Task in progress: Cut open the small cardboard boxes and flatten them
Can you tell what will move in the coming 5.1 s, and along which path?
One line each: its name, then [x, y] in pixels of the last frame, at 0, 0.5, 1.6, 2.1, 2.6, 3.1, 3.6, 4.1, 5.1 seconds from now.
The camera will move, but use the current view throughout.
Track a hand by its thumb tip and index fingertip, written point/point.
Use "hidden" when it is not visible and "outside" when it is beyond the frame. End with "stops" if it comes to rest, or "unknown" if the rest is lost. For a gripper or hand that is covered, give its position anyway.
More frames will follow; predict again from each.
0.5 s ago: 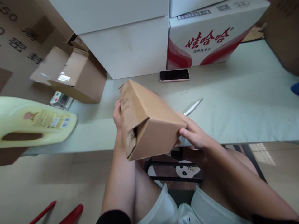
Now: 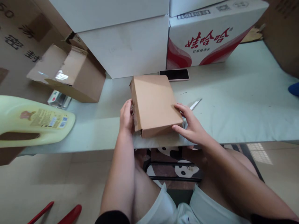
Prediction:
small taped cardboard box: [154, 105] [158, 99] [167, 101] [158, 114] [145, 102] [166, 114] outside hidden hidden
small taped cardboard box: [72, 75] [72, 75] [72, 75] [72, 75] [72, 75] [72, 75] [72, 75] [72, 75] [58, 105]
left hand: [130, 99]/[136, 101] [121, 101]/[125, 98] [133, 104]/[130, 97] unknown
right hand: [171, 126]/[173, 105] [180, 117]/[191, 95] [198, 107]/[197, 112] [205, 103]/[201, 108] [196, 102]/[199, 97] [207, 124]/[204, 129] outside [225, 79]/[227, 74] [62, 115]/[58, 113]

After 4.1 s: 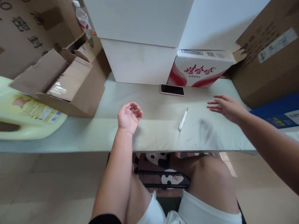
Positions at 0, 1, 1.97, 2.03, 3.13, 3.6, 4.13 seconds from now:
small taped cardboard box: [68, 86] [82, 93] [151, 117] [151, 118] [152, 120] [162, 110] [163, 121]
left hand: [130, 104]/[134, 105] [94, 118]/[98, 116] unknown
right hand: [211, 100]/[213, 97] [72, 108]/[65, 106] [186, 126]/[188, 128] [188, 126]/[189, 127] [198, 118]/[193, 110] [198, 132]/[188, 115] [187, 124]/[185, 117]

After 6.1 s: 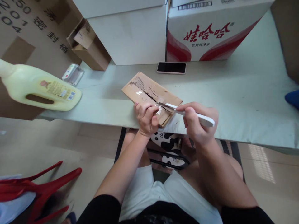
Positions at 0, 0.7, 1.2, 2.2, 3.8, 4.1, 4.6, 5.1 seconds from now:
white utility knife: [189, 114] [185, 115] [190, 116] [180, 102] stops
small taped cardboard box: [151, 98] [155, 98] [157, 99] [143, 105] [144, 106] [145, 107] [141, 121] [142, 121]
left hand: [155, 117]/[159, 110] [155, 117]/[159, 112] [157, 117]/[159, 113] [130, 127]/[129, 117] [117, 119]/[121, 121] [114, 122]/[120, 120] unknown
right hand: [181, 108]/[172, 114] [182, 108]/[174, 119] [183, 109]/[178, 122] [173, 114]/[171, 111] [160, 117]/[161, 110] [171, 110]/[170, 115] [176, 118]/[173, 121] [178, 108]/[174, 113]

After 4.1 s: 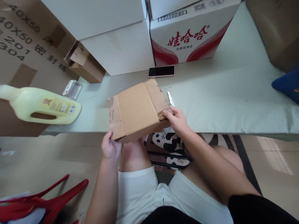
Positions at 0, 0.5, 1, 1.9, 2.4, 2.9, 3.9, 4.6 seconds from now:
small taped cardboard box: [139, 111] [134, 124] [137, 124] [152, 87] [157, 90] [294, 30] hidden hidden
small brown cardboard box: [85, 63] [85, 63] [85, 63] [85, 63] [85, 63] [85, 63] [85, 63] [91, 86]
right hand: [162, 111]/[162, 115] [166, 118]/[165, 121] [168, 109]/[166, 114] [177, 94]/[176, 99] [187, 106]/[190, 108] [288, 70]/[276, 75] [91, 83]/[84, 77] [93, 94]/[92, 83]

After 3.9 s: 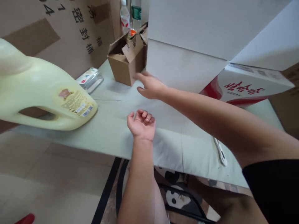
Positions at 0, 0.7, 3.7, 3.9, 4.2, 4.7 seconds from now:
small brown cardboard box: [127, 60] [140, 91] [189, 121] [205, 111] [222, 121] [191, 133]
left hand: [133, 111]/[140, 113] [108, 121]/[112, 118] unknown
right hand: [140, 88]/[133, 76] [160, 108]/[158, 92] [224, 163]/[219, 148] [237, 161]/[251, 143] [267, 158]/[253, 139] [232, 154]/[218, 142]

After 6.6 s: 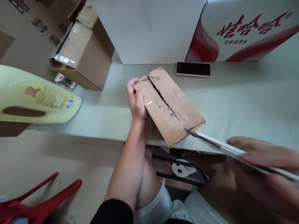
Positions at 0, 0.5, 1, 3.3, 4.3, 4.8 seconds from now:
small brown cardboard box: [169, 107] [159, 98] [180, 100] [168, 96] [190, 90] outside
left hand: [142, 85]/[138, 80] [130, 92]/[129, 85] [136, 86]/[140, 89] [129, 86]/[143, 86] [125, 86]/[135, 84] [133, 87]/[145, 87]

